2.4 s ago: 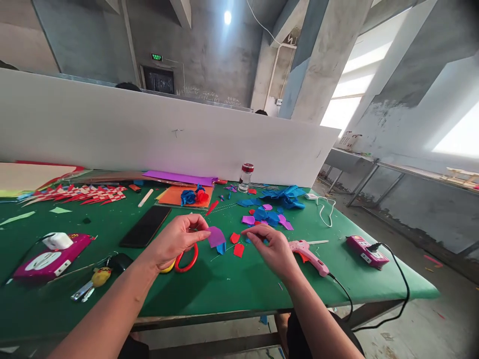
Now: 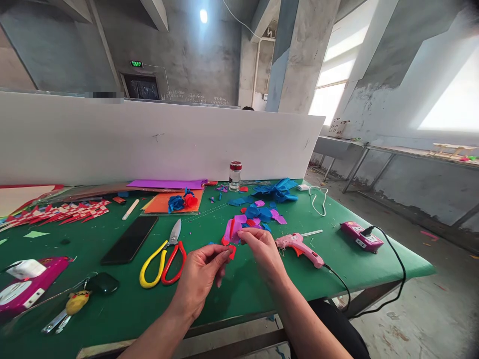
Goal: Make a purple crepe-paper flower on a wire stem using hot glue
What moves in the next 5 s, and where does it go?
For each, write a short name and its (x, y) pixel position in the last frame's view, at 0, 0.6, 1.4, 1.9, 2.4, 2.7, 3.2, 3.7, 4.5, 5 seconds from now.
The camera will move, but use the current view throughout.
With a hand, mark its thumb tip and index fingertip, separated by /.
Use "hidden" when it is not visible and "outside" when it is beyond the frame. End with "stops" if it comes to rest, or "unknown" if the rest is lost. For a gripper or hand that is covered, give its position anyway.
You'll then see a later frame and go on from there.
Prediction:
wire stem with red paper bud: (230, 241) (230, 242) (230, 241) (230, 242) (229, 243) (228, 243) (225, 240) (222, 238) (217, 242) (217, 243)
purple crepe-paper petal: (234, 231) (233, 232) (232, 232) (231, 232) (231, 233) (230, 232) (227, 229) (222, 227) (215, 234) (214, 234)
left hand: (233, 249)/(234, 255) (234, 248)/(235, 255) (233, 249)/(234, 256) (233, 249)/(233, 256) (234, 249)/(234, 252) (232, 249)/(233, 254) (229, 247)/(230, 249) (228, 247)/(230, 245) (216, 240)/(221, 233) (216, 239)/(220, 235)
right hand: (240, 232)/(239, 245) (241, 232)/(238, 245) (240, 232)/(237, 244) (239, 232)/(234, 243) (238, 233)/(234, 241) (236, 232)/(233, 239) (228, 240)/(223, 238) (224, 240)/(222, 243) (218, 244)/(217, 246) (217, 246)/(216, 247)

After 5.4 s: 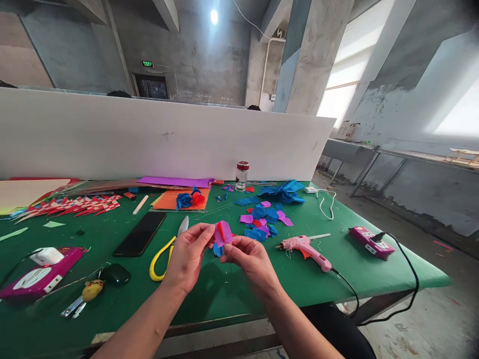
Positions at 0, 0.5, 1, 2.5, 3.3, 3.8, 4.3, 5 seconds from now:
left hand: (218, 226)/(219, 234) (228, 237)/(229, 234) (230, 239)/(230, 234) (224, 233)/(227, 235) (228, 238)/(226, 241) (227, 236)/(224, 242) stops

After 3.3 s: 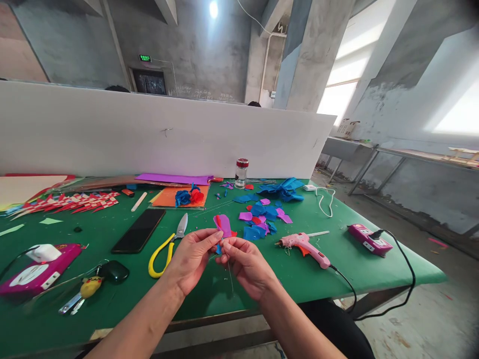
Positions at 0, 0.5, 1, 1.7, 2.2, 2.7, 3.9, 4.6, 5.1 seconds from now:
right hand: (225, 244)/(222, 246) (224, 245)/(222, 247) (224, 247)/(223, 247) (224, 249)/(220, 250) (225, 249)/(219, 253) (223, 251)/(219, 254) (222, 254)/(219, 254) (219, 249)/(219, 254) (219, 248)/(219, 254)

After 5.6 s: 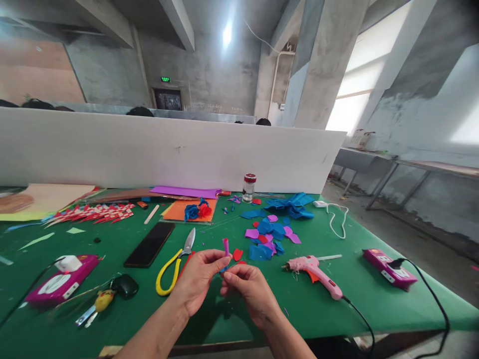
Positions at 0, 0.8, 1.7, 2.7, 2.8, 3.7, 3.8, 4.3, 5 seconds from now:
wire stem with red paper bud: (228, 259) (235, 265) (237, 265) (239, 261) (239, 261) (239, 261) (239, 261) (239, 261) (231, 260)
purple crepe-paper petal: (226, 247) (235, 260) (239, 261) (244, 248) (243, 247) (241, 246) (241, 246) (241, 246) (232, 243)
left hand: (232, 256)/(229, 258) (237, 266)/(237, 271) (235, 267)/(235, 275) (246, 267)/(241, 274) (247, 268)/(242, 273) (246, 269)/(241, 274) (247, 270)/(241, 275) (246, 269)/(241, 276) (238, 263)/(234, 266)
right hand: (224, 273)/(224, 280) (230, 270)/(231, 269) (234, 269)/(236, 267) (238, 260)/(239, 265) (238, 259)/(239, 265) (237, 260)/(236, 265) (237, 259)/(236, 265) (237, 260)/(236, 265) (257, 262)/(255, 264)

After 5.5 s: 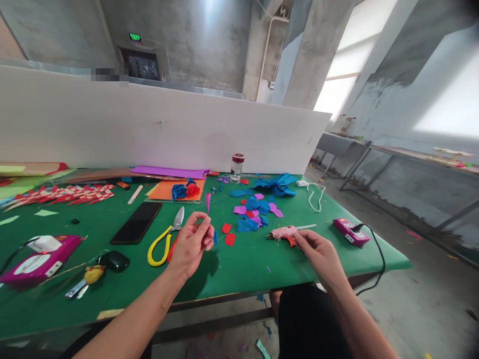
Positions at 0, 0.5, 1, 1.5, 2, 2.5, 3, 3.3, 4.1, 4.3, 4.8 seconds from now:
wire stem with red paper bud: (207, 216) (217, 220) (218, 221) (217, 222) (216, 222) (210, 220) (209, 220) (206, 222) (222, 232) stops
purple crepe-paper petal: (208, 201) (220, 207) (222, 209) (222, 209) (222, 209) (213, 205) (213, 205) (206, 207) (227, 219) (227, 219) (230, 225)
purple crepe-paper petal: (239, 210) (239, 210) (239, 206) (233, 212) (233, 212) (232, 208) (232, 197) (206, 219) (224, 249) (226, 251) (224, 256)
left hand: (213, 219)/(209, 223) (218, 224)/(215, 232) (220, 225)/(215, 233) (219, 226)/(216, 233) (218, 226)/(215, 232) (214, 224)/(209, 230) (213, 223)/(208, 229) (219, 225)/(220, 228) (232, 243)/(227, 245) (232, 242)/(228, 245) (227, 248)/(224, 251)
right hand: (293, 234)/(290, 238) (244, 205)/(247, 207) (245, 204)/(246, 201) (257, 207)/(258, 203) (235, 217)/(234, 212) (240, 209)/(243, 208) (240, 200)/(244, 202) (232, 222)/(233, 225) (233, 248)/(236, 248) (234, 250)/(237, 251) (300, 245)/(302, 245)

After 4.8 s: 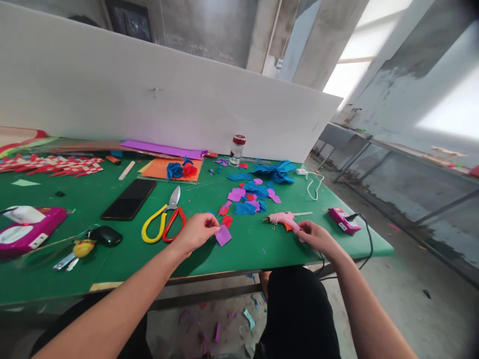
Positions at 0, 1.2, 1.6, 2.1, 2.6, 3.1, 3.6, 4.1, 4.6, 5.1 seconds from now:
purple crepe-paper petal: (223, 235) (212, 241) (211, 240) (212, 239) (213, 239) (214, 239) (213, 239) (214, 239) (216, 239) (217, 231)
pink hot glue gun: (287, 220) (253, 225) (248, 230) (246, 232) (246, 232) (248, 231) (249, 229) (252, 227) (266, 222) (291, 218)
right hand: (294, 230)/(296, 230) (259, 237)/(257, 229) (256, 241)/(250, 228) (254, 241)/(250, 232) (254, 242)/(250, 233) (256, 239)/(252, 230) (257, 237)/(253, 227) (260, 235)/(257, 226) (270, 226)/(267, 230) (292, 221)/(295, 225)

